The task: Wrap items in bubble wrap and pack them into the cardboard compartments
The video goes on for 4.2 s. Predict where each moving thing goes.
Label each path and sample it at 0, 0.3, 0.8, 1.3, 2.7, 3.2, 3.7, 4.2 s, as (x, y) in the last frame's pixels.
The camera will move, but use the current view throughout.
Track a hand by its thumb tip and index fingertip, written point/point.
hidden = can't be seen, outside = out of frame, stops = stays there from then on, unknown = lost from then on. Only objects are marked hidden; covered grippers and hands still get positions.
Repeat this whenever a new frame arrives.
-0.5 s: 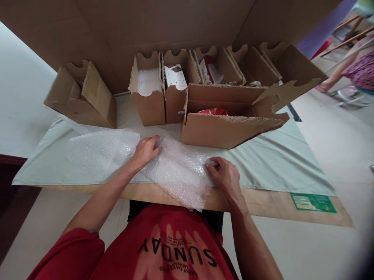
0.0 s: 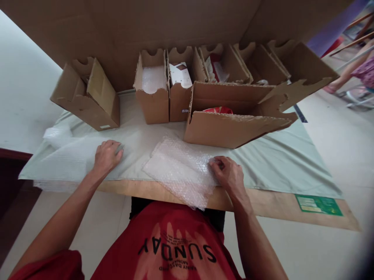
pinkish bubble wrap sheet: (181, 171) (179, 171) (175, 175) (177, 172) (177, 173) (176, 165) (180, 165) (186, 168)
left hand: (122, 150)/(122, 146) (155, 146)/(151, 147) (151, 160)/(146, 161) (153, 161)/(152, 159) (147, 167)/(152, 171) (149, 169)/(147, 171) (149, 162)/(146, 167) (178, 175)/(182, 164)
right hand: (212, 162)/(213, 159) (209, 163)/(212, 160) (211, 163)/(213, 162) (208, 160)/(209, 153) (211, 192)/(201, 187) (205, 173)/(204, 178) (206, 174)/(210, 178) (214, 170)/(217, 162)

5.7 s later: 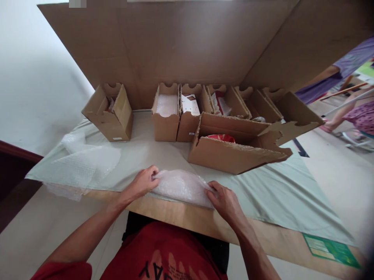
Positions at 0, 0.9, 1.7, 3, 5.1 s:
pinkish bubble wrap sheet: (182, 187) (163, 181) (166, 174) (166, 193) hidden
left hand: (155, 180)/(158, 176) (152, 194)/(145, 180) (156, 182)/(155, 168) (166, 191)/(167, 184) (209, 148)/(223, 137)
right hand: (208, 189)/(207, 190) (167, 205)/(156, 192) (177, 192)/(176, 184) (176, 194)/(178, 177) (242, 128)/(248, 132)

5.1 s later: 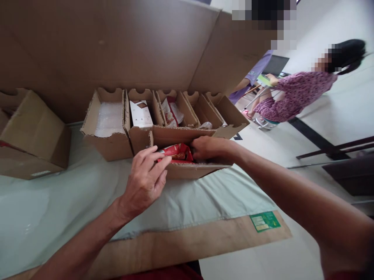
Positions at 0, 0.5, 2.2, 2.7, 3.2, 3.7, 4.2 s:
cardboard file box with bright red packets: (188, 156) (190, 158) (17, 224) (87, 185) (52, 162) (62, 132) (64, 126)
left hand: (162, 169)/(172, 156) (163, 174)/(150, 150) (50, 260)/(33, 245) (44, 199)/(31, 183) (38, 206)/(48, 187) (80, 161)/(56, 151) (53, 195)/(34, 183)
right hand: (193, 135)/(198, 139) (216, 175)/(218, 159) (76, 187)/(79, 157) (112, 257)/(104, 235) (77, 228)/(55, 205) (90, 195)/(85, 174) (95, 187)/(91, 180)

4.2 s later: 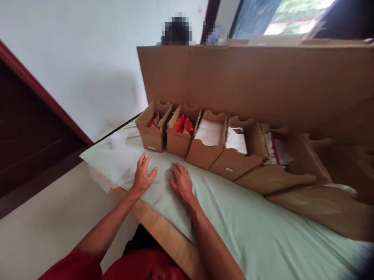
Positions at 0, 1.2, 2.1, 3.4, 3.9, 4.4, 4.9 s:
clear bubble wrap sheet: (114, 166) (127, 165) (197, 199) hidden hidden (230, 232) (232, 234)
narrow bubble wrap strip: (119, 140) (119, 140) (119, 140) (132, 150) (123, 149) (113, 147) (113, 147)
left hand: (154, 167)/(151, 155) (125, 153)/(128, 152) (177, 182)/(182, 182) (131, 135)/(130, 133) unknown
right hand: (171, 178)/(170, 171) (169, 178)/(170, 167) (245, 221)/(236, 209) unknown

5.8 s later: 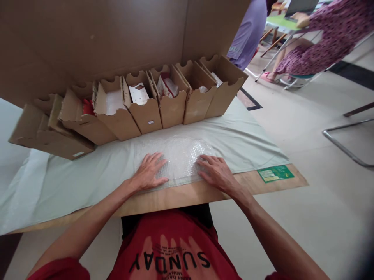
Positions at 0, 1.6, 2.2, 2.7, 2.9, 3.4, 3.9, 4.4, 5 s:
clear bubble wrap sheet: (178, 158) (178, 162) (170, 161) (169, 162) (169, 162) (169, 161) (167, 160) (166, 161) (173, 165)
right hand: (200, 169)/(196, 163) (207, 169)/(209, 173) (208, 162)/(209, 164) (203, 155)/(205, 156) (203, 154)/(205, 156) (203, 154)/(204, 155) (202, 153)/(203, 148) (197, 151)/(199, 147) (201, 165)/(202, 160)

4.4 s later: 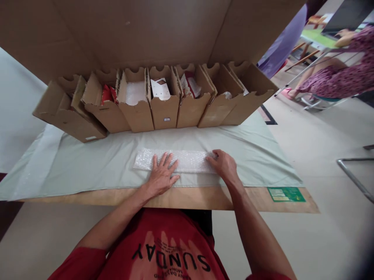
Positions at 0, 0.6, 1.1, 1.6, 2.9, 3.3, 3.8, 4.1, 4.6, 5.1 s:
clear bubble wrap sheet: (175, 161) (183, 166) (178, 177) (174, 175) (164, 153) (165, 161) (165, 162) (165, 159) (161, 175) (163, 180)
left hand: (177, 175)/(178, 162) (161, 163)/(168, 163) (157, 164)/(168, 160) (163, 190)/(174, 179) (164, 173)/(164, 166) (162, 180)/(164, 175) (156, 168)/(157, 162) (155, 167)/(153, 161) (156, 170)/(154, 161) (158, 176)/(157, 158)
right hand: (208, 157)/(211, 153) (214, 171)/(214, 166) (193, 205)/(187, 204) (191, 195)/(187, 193) (178, 174)/(170, 163) (171, 174)/(167, 173) (171, 170)/(169, 163) (170, 171)/(164, 168) (164, 173)/(163, 173) (160, 170)/(162, 172)

